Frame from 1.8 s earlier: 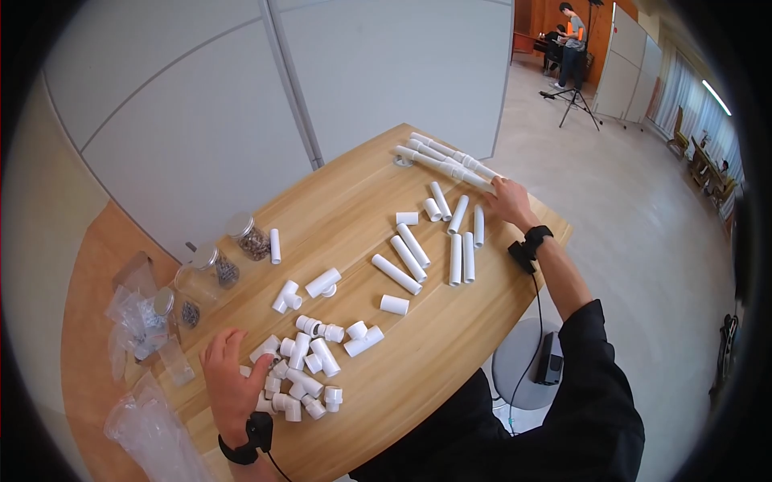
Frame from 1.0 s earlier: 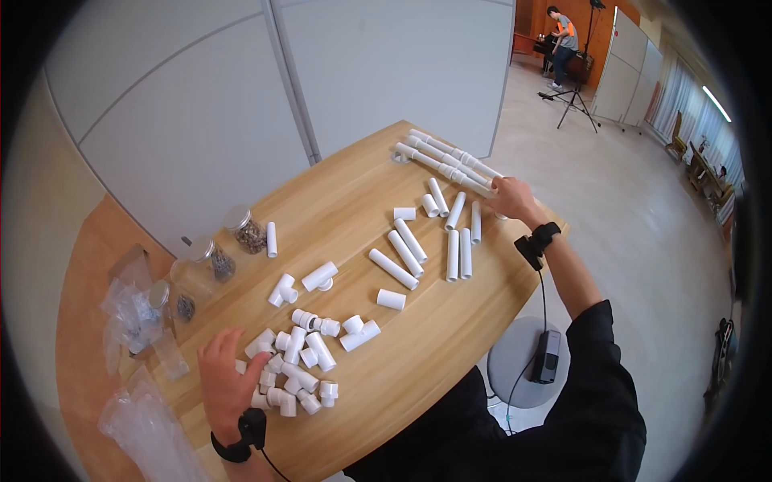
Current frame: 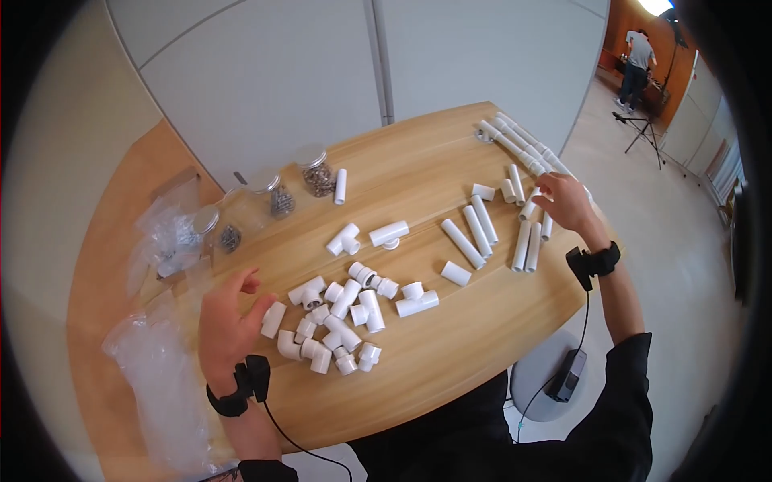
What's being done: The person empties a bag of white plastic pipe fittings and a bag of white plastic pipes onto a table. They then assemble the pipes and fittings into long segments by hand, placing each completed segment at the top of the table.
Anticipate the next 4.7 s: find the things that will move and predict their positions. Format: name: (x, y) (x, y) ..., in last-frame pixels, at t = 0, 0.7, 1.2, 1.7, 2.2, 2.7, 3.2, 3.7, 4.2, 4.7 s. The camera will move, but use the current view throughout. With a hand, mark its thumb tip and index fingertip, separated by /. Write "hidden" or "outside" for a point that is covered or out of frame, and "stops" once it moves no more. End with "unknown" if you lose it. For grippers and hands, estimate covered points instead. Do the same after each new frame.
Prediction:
white tee fitting with threaded metal insert: (271, 318) (271, 318) (271, 318) (261, 304) (276, 289) (319, 268) (306, 268) (298, 269) (309, 268) (343, 305)
short white pipe: (340, 186) (340, 186) (340, 186) (340, 186) (340, 186) (340, 186) (340, 191) (363, 198) (328, 217) (351, 266)
left hand: (273, 299)/(255, 270) (263, 295)/(257, 274) (272, 322)/(259, 303) (272, 322)/(259, 301) (287, 293)/(282, 277) (335, 271)/(333, 263) (327, 272)/(325, 271) (321, 274)/(320, 272) (333, 275)/(336, 277) (369, 315)/(364, 306)
right hand: (537, 201)/(539, 189) (398, 262)/(390, 250) (377, 254)/(368, 243) (410, 220)/(404, 208) (404, 230)/(399, 213) (405, 216)/(398, 201) (343, 185)/(335, 187) (364, 191)/(368, 191) (319, 240)/(310, 204) (333, 272)/(348, 246)

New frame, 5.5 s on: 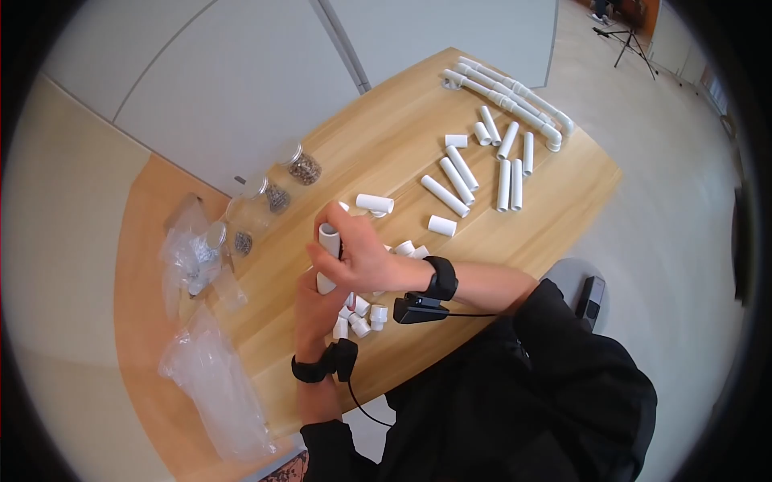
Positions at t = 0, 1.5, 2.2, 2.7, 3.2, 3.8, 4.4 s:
white tee fitting with threaded metal insert: (327, 280) (298, 276) (245, 285) (253, 278) (254, 271) (251, 276) (249, 295)
short white pipe: (329, 243) (265, 243) (210, 277) (218, 270) (211, 264) (211, 272) (213, 292)
white straight pipe: (445, 196) (396, 193) (287, 291) (290, 298) (290, 289) (283, 289) (283, 303)
left hand: (352, 275)/(350, 273) (283, 253)/(301, 256) (214, 282)/(237, 261) (218, 279)/(242, 254) (231, 275)/(240, 255) (227, 271)/(248, 258) (198, 288)/(214, 288)
right hand: (309, 248)/(321, 231) (397, 179)/(397, 163) (302, 309)/(308, 286) (314, 316)/(301, 294) (316, 311)/(302, 288) (302, 308)/(293, 280) (311, 321)/(304, 298)

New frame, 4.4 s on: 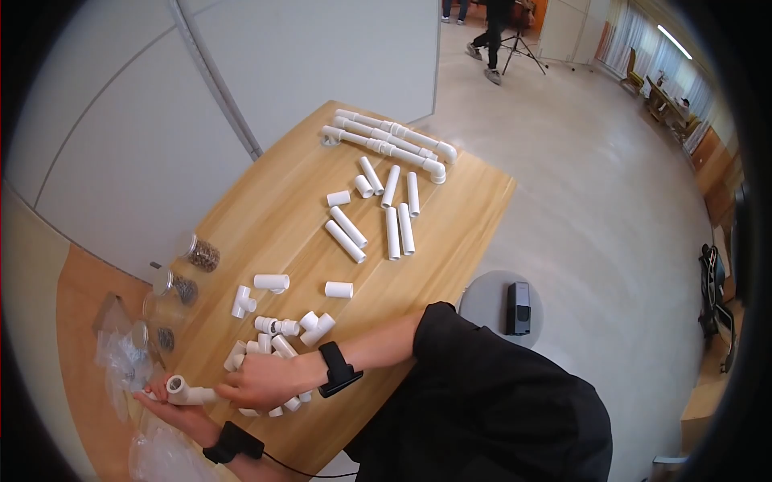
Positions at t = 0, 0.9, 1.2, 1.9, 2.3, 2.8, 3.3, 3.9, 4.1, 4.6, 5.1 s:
white tee fitting with threaded metal insert: (181, 392) (184, 387) (202, 380) hidden hidden hidden hidden hidden hidden hidden hidden
short white pipe: (148, 394) (184, 429) (197, 440) (198, 438) (196, 444) (197, 441) stops
white straight pipe: (211, 395) (178, 354) (203, 348) (211, 351) (201, 353) (206, 352) (207, 353) (209, 353) (205, 353) (206, 352) (216, 344)
left hand: (134, 392)/(149, 390) (195, 368)/(184, 370) (218, 367)/(206, 371) (222, 368)/(213, 364) (213, 371)/(203, 368) (217, 370)/(207, 368) (218, 369)/(209, 367) (220, 369)/(210, 366) (217, 369)/(207, 368) (217, 369)/(205, 365) (226, 368)/(219, 367)
right hand: (241, 407)/(228, 388) (255, 297)/(248, 279) (276, 323)/(270, 310) (287, 322)/(284, 314) (284, 317)/(280, 313) (281, 315)/(279, 311) (283, 315)/(280, 312) (286, 359)/(272, 345) (278, 340)/(265, 325) (265, 326)/(255, 320) (263, 322)/(250, 314)

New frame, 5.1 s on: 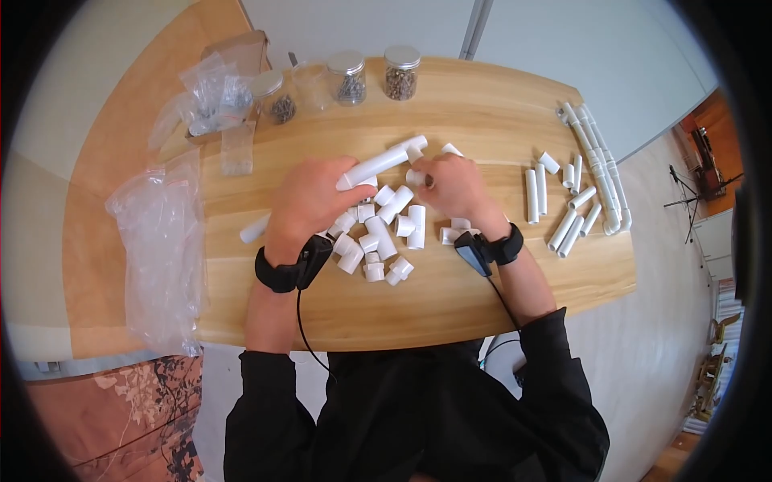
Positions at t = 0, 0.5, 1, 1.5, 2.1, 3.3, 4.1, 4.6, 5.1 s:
white tee fitting with threaded metal insert: hidden hidden hidden hidden (247, 141) (230, 150) (252, 139) (264, 139) (314, 129)
short white pipe: (255, 229) (267, 226) (278, 231) (253, 234) (195, 116) (197, 134) (209, 133) (221, 136) (269, 110)
white straight pipe: (385, 160) (395, 173) (406, 183) (376, 160) (302, 184) (282, 187) (311, 167) (323, 163) (366, 170)
white threaded socket adapter: (417, 178) (440, 157) (456, 163) (425, 134) (166, 96) (183, 125) (185, 125) (194, 131) (243, 97)
white elbow fitting: (365, 212) (365, 212) (365, 212) (365, 212) (365, 212) (361, 209) (360, 185) (385, 179) (391, 152)
left hand: (372, 190)/(357, 182) (388, 196)/(375, 184) (408, 204)/(376, 200) (384, 182)/(350, 182) (221, 113)/(239, 117) (206, 125)/(223, 121) (232, 120)/(247, 116) (242, 121)/(251, 120) (286, 104)/(300, 103)
right hand: (426, 185)/(419, 168) (443, 154)/(435, 146) (439, 154)/(446, 153) (463, 150)/(461, 126) (385, 277)/(377, 254) (371, 210)/(366, 200) (374, 213)/(373, 212) (402, 181)/(395, 159) (401, 162)/(382, 116)

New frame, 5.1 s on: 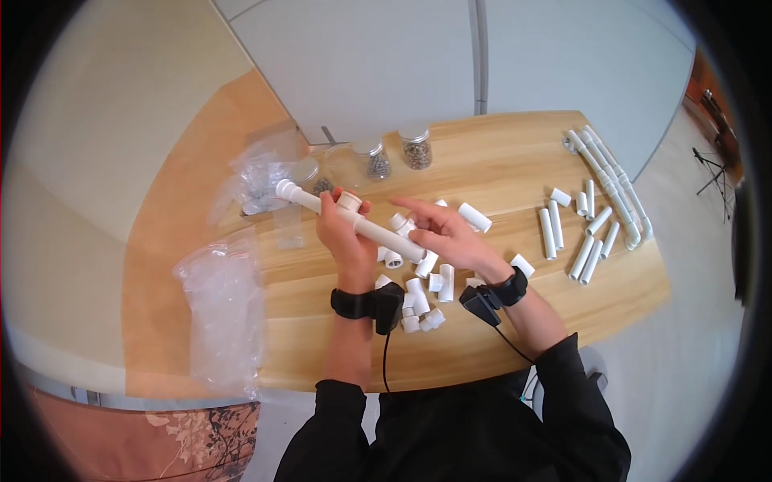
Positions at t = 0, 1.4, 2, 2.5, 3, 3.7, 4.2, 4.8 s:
white tee fitting with threaded metal insert: (346, 212) (305, 223) (521, 137) (603, 182) (599, 181) (601, 188) stops
short white pipe: (309, 200) (250, 213) (489, 110) (587, 163) stops
white straight pipe: (391, 240) (364, 248) (556, 176) (620, 208) (615, 203) (615, 211) stops
white threaded socket adapter: (287, 189) (211, 198) (460, 86) (572, 147) stops
white elbow fitting: (404, 225) (407, 262) hidden hidden (629, 239) stops
white straight pipe: (581, 257) (581, 257) (581, 257) (581, 257) (581, 257) (581, 257) (581, 257) (567, 269)
white straight pipe: (591, 261) (591, 261) (591, 261) (591, 261) (591, 261) (591, 261) (591, 261) (576, 280)
white straight pipe: (600, 219) (600, 219) (600, 219) (600, 219) (600, 219) (600, 219) (600, 219) (574, 205)
left hand: (321, 195)/(332, 192) (313, 201)/(306, 199) (362, 192)/(367, 183) (332, 236)/(337, 244) (324, 244)/(330, 251) (328, 248)/(333, 253) stops
right hand: (412, 232)/(394, 197) (385, 272)/(400, 249) (562, 206)/(571, 191) (623, 222)/(627, 219) (619, 210)/(617, 217) (618, 225)/(626, 219) (585, 248)/(591, 218) (554, 247)/(555, 216)

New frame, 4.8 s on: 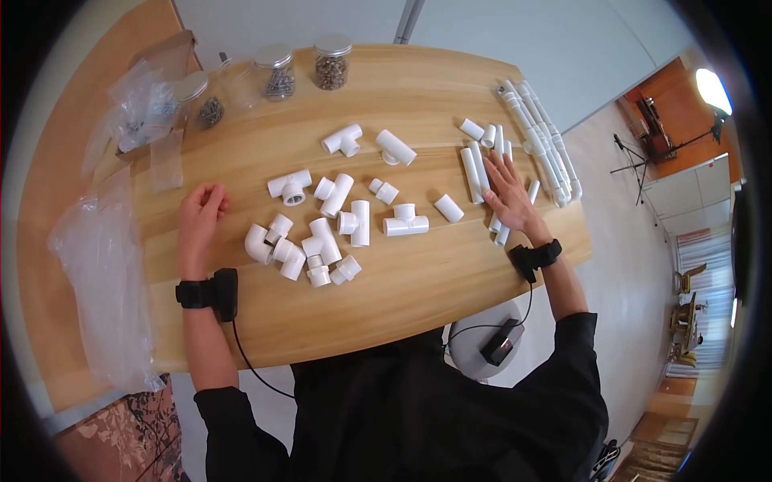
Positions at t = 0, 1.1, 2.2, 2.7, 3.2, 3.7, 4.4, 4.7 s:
white tee fitting: (343, 140) (343, 140) (252, 195) (252, 201) (331, 196) (311, 216) (313, 251) (302, 241)
white straight pipe: (479, 166) hidden hidden (423, 172) (440, 119) (407, 164) (397, 232) (382, 214)
white straight pipe: (497, 217) hidden hidden hidden hidden (498, 178) stops
white straight pipe: (505, 229) hidden hidden hidden hidden (498, 209) stops
white straight pipe: (508, 152) (491, 153) stops
left hand: (219, 186)/(223, 191) (253, 198)/(246, 195) (252, 195)/(253, 183) (264, 201)/(261, 182) (366, 194)/(350, 164) (358, 212)/(348, 178) (361, 249)/(356, 215) (353, 239)/(337, 204)
right hand: (484, 192)/(488, 159) (371, 156)/(356, 126) (368, 134)/(371, 94) (425, 153)/(423, 140) (465, 108)/(472, 80) (443, 157)/(465, 110) (420, 202)/(439, 203) (405, 188)/(418, 190)

